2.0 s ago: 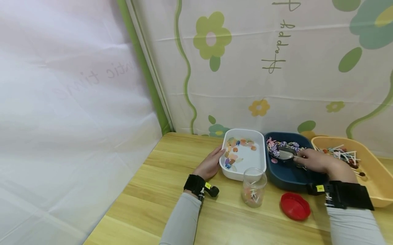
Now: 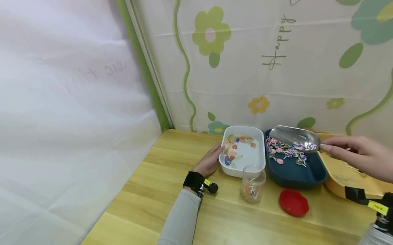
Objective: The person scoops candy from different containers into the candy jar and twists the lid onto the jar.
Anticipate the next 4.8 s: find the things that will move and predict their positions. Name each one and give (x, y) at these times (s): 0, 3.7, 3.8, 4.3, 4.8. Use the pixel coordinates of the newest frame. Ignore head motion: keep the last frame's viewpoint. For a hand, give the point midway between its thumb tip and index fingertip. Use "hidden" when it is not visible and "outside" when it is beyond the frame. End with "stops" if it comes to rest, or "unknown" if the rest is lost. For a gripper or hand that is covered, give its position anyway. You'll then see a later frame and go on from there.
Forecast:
metal candy scoop: (298, 140) (284, 153) (283, 153) (285, 152) (289, 137)
right hand: (324, 148) (301, 161) (301, 162) (302, 163) (303, 148)

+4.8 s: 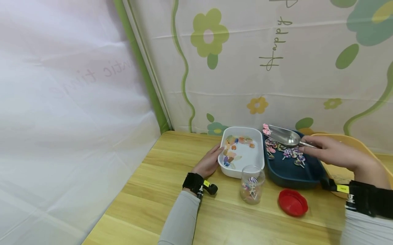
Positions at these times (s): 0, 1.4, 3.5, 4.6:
metal candy scoop: (287, 137) (287, 172) (284, 153) (287, 141)
right hand: (301, 148) (308, 176) (301, 157) (304, 150)

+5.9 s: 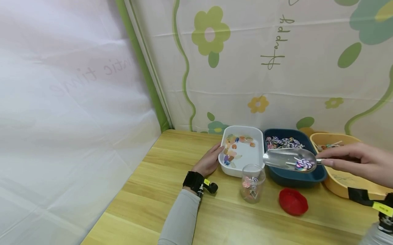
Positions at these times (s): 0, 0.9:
metal candy scoop: (294, 161) (292, 171)
right hand: (324, 161) (315, 172)

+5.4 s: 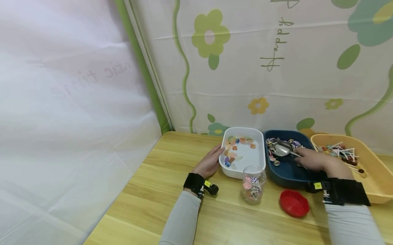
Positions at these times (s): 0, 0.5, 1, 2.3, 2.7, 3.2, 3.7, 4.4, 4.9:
metal candy scoop: hidden (286, 147) (301, 140) (290, 173) (291, 175) (292, 174) (313, 164) (284, 154) (284, 155)

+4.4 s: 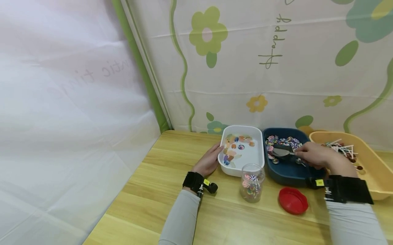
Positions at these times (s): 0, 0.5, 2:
metal candy scoop: (283, 152) (282, 153) (291, 160)
right hand: (298, 158) (299, 159) (318, 162)

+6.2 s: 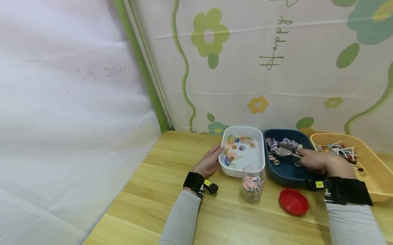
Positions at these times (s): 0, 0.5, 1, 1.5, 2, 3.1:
metal candy scoop: hidden (285, 156) (286, 156) (287, 150) (290, 138) (290, 166)

